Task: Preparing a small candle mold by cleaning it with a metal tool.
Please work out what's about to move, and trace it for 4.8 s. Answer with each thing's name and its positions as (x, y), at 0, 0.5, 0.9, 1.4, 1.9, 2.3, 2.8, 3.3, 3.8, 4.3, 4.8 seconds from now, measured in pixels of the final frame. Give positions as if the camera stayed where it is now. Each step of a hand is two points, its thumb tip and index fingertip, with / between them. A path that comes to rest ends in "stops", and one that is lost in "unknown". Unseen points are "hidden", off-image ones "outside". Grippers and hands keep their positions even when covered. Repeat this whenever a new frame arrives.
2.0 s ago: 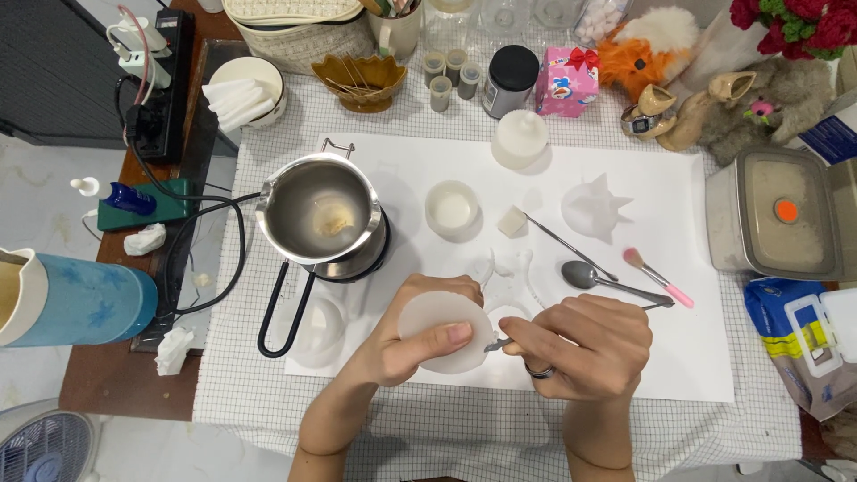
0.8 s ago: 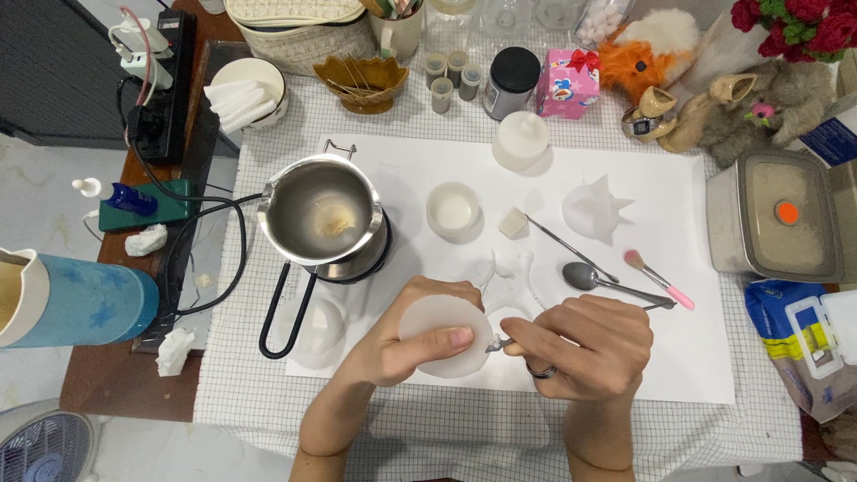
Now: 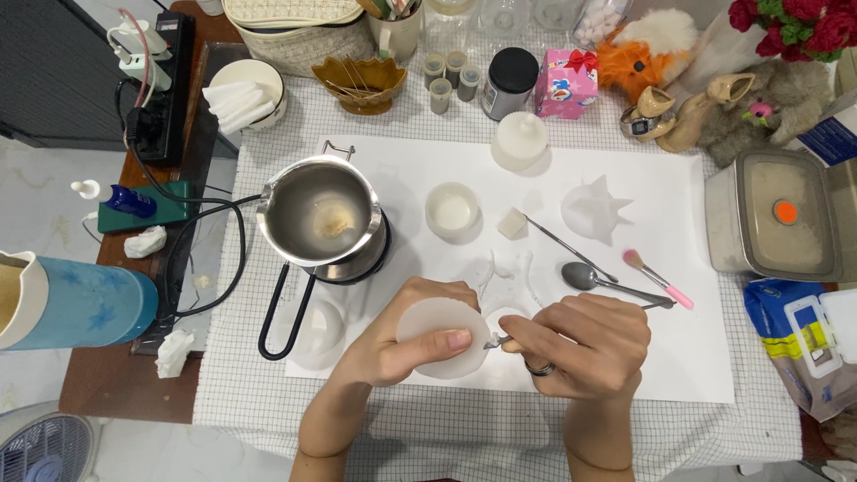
round translucent white candle mold: (442, 337) (457, 349) (442, 327) (454, 344) (441, 329) (438, 334) (445, 334) (452, 338) (444, 337) (462, 357) (443, 335)
thin metal scraping tool: (499, 343) (519, 313) (496, 343) (509, 337) (493, 351) (495, 347) (499, 349) (505, 351) (502, 353) (512, 334) (498, 352)
left hand: (473, 335)/(457, 349) (482, 346)/(481, 367) (467, 321)/(454, 338) (484, 344)/(471, 352) (468, 324)/(449, 342) (466, 330)/(447, 344) (472, 331)/(452, 345) (480, 337)/(462, 350) (470, 340)/(456, 349) (492, 358)/(463, 363) (464, 337)/(468, 345)
right hand: (517, 324)/(506, 327) (534, 309)/(528, 307) (514, 329)/(510, 331) (531, 322)/(517, 325) (506, 335)/(506, 339) (509, 334)/(507, 333) (511, 332)/(508, 334) (519, 337)/(515, 335) (516, 337)/(510, 335) (530, 327)/(515, 318) (517, 332)/(503, 334)

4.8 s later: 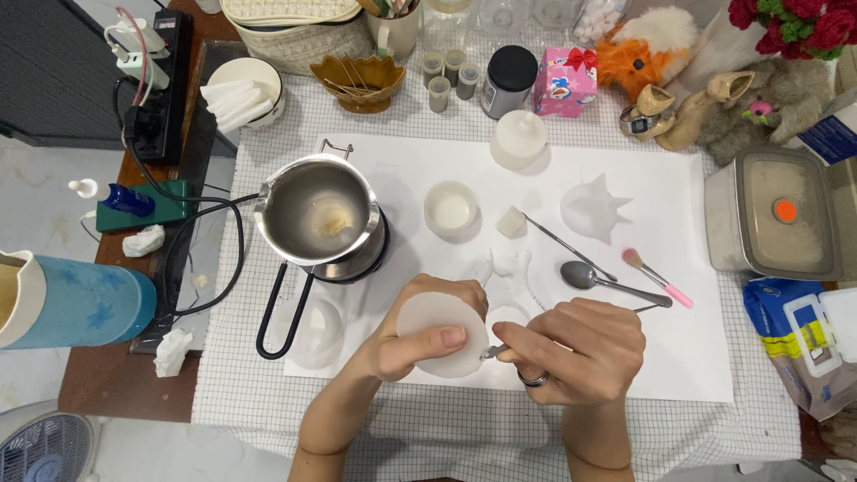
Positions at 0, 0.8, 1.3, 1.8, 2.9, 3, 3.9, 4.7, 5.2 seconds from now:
round translucent white candle mold: (442, 333) (450, 346) (447, 346) (459, 360) (449, 337) (454, 344) (453, 341) (466, 359) (474, 372)
thin metal scraping tool: (497, 351) (509, 354) (507, 354) (513, 347) (504, 352) (507, 350) (507, 349) (515, 351) (516, 344)
left hand: (463, 335)/(467, 344) (477, 350)/(467, 354) (474, 350)/(467, 354) (490, 364)/(470, 367) (476, 336)/(470, 347) (484, 345)/(471, 353) (482, 339)/(477, 347) (497, 361)/(470, 365) (506, 380)/(469, 373)
right hand: (515, 330)/(502, 333) (522, 335)/(513, 340) (520, 337)/(514, 338) (531, 338)/(518, 332) (516, 339)/(510, 337) (519, 337)/(514, 332) (519, 339)/(518, 334) (527, 344)/(523, 335) (531, 343)/(525, 333)

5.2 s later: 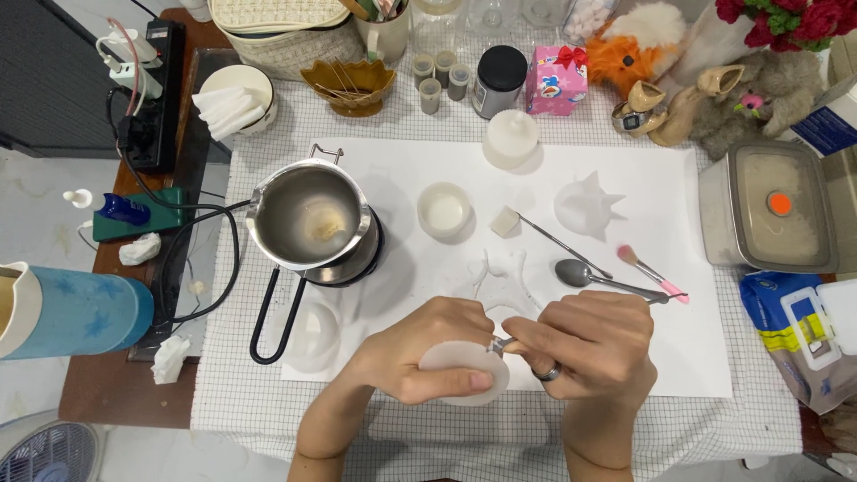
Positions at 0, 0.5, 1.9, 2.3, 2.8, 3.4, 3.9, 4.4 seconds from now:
round translucent white candle mold: (463, 372) (461, 260) (431, 283) (427, 286) (422, 287) (429, 288) (430, 291) (423, 291)
thin metal scraping tool: (505, 343) (541, 297) (476, 314) (473, 314) (468, 317) (471, 319) (479, 313) (466, 321)
left hand: (494, 380)/(459, 373) (466, 256)/(478, 251) (435, 262)/(462, 279) (432, 265)/(457, 289) (427, 264)/(455, 289) (432, 262)/(463, 291) (433, 265)/(464, 293) (424, 265)/(456, 291)
right hand: (518, 342)/(514, 332) (555, 299)/(548, 287) (484, 309)/(486, 310) (480, 308)/(479, 303) (475, 313)/(477, 308) (481, 316)/(479, 310) (488, 309)/(487, 302) (475, 318)/(476, 312)

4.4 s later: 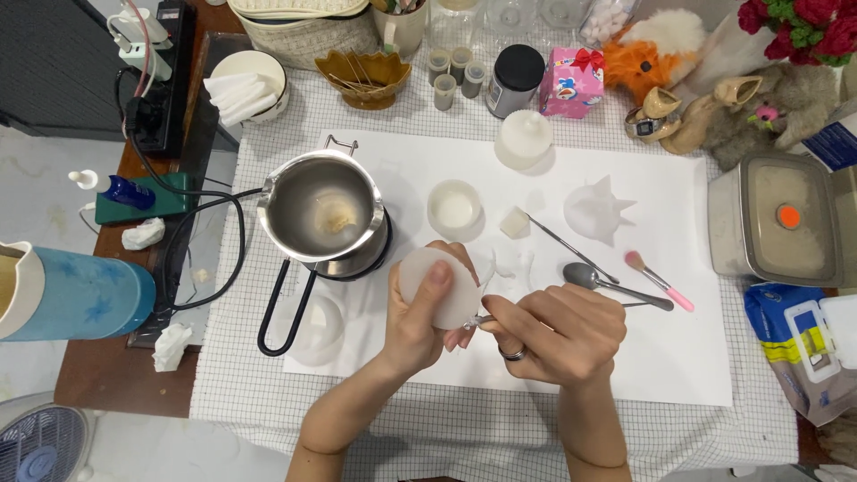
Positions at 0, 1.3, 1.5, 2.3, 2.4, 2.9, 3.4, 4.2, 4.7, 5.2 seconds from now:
round translucent white candle mold: (439, 288) (446, 296) (445, 295) (454, 299) (448, 296) (449, 294) (449, 294) (455, 307) (455, 280) (478, 284)
thin metal scraping tool: (482, 320) (491, 325) (493, 322) (501, 326) (491, 327) (492, 325) (495, 324) (509, 326) (544, 295) (574, 296)
left hand: (442, 262)/(472, 290) (454, 271)/(480, 303) (453, 273)/(475, 302) (467, 278)/(482, 310) (457, 276)/(477, 308) (459, 273)/(479, 303) (458, 272)/(479, 304) (476, 290)/(483, 321) (469, 268)/(493, 274) (484, 290)/(502, 290)
right hand: (494, 317)/(492, 311) (503, 323)/(497, 311) (503, 319)/(497, 310) (509, 322)/(503, 312) (504, 322)/(498, 315) (505, 320)/(500, 314) (506, 319)/(500, 312) (514, 323)/(510, 313) (548, 287)/(544, 289) (544, 292)/(569, 299)

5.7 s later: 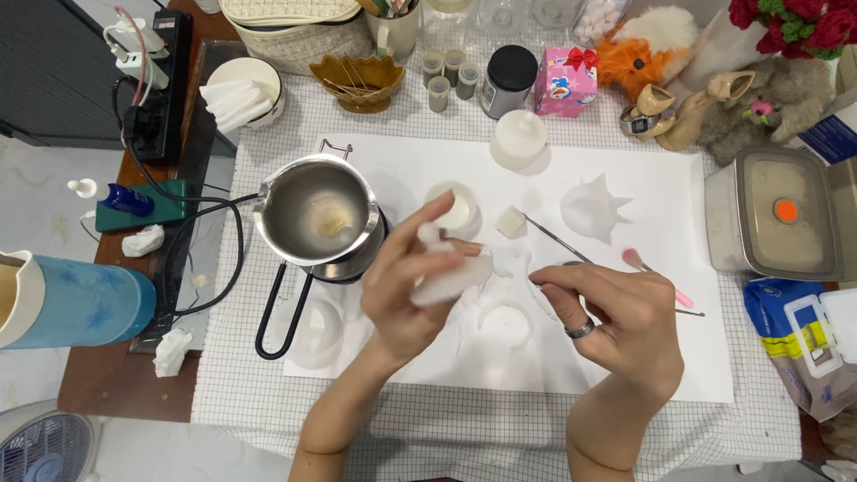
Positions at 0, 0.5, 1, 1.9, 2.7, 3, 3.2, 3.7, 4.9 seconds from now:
round translucent white candle mold: (451, 274) (448, 241) (468, 232) (477, 286) (422, 267) (430, 271) (427, 271) (437, 276) (434, 270)
thin metal scraping tool: (549, 284) (526, 262) (530, 257) (557, 239) (467, 294) (480, 283) (476, 283) (486, 282) (480, 296)
left hand: (457, 278)/(461, 260) (446, 223)/(469, 208) (430, 224)/(475, 195) (521, 351)/(514, 260) (426, 247)/(451, 235) (435, 254)/(464, 245) (432, 254)/(461, 247) (450, 257)/(476, 264) (443, 245)/(469, 270)
right hand: (547, 279)/(532, 281) (538, 264)/(524, 257) (527, 258)/(523, 245) (537, 276)/(549, 230) (488, 289)/(482, 280) (495, 278)/(491, 278) (494, 279)/(489, 279) (503, 278)/(500, 278) (495, 292)/(493, 288)

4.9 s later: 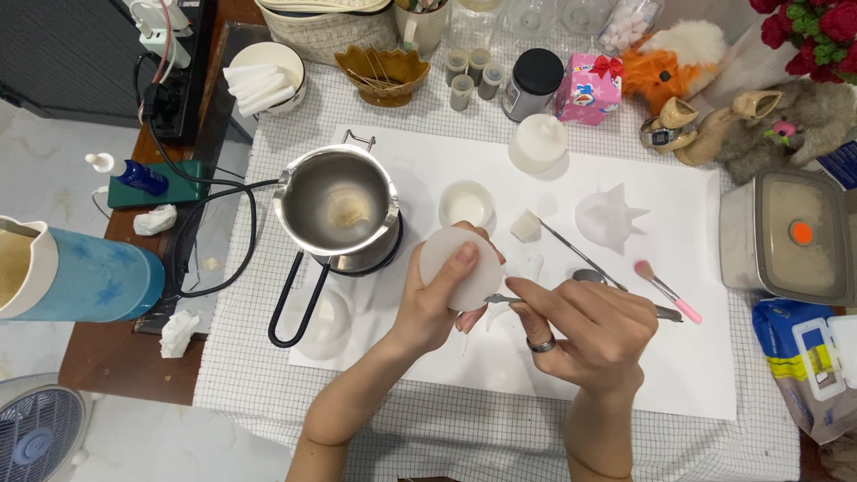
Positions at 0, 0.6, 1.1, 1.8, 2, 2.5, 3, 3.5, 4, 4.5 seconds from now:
round translucent white candle mold: (459, 269) (460, 271) (460, 273) (466, 282) (473, 287) (474, 286) (477, 289) (462, 282) (466, 285) (473, 294)
thin metal scraping tool: (503, 299) (501, 301) (503, 302) (513, 307) (519, 312) (521, 311) (530, 310) (510, 309) (516, 310) (528, 303)
left hand: (470, 245)/(494, 271) (474, 246)/(491, 272) (472, 248)/(487, 281) (481, 262)/(492, 290) (487, 267)/(498, 297) (488, 263)/(498, 296) (493, 267)/(501, 301) (474, 254)/(490, 286) (481, 262)/(492, 294) (493, 271)/(501, 293)
right hand: (521, 295)/(516, 292) (518, 296)/(512, 290) (522, 299)/(515, 290) (532, 304)/(524, 293) (532, 308)/(525, 297) (537, 307)/(529, 299) (541, 310)/(537, 296) (528, 308)/(521, 295) (532, 310)/(526, 299) (545, 300)/(541, 293)

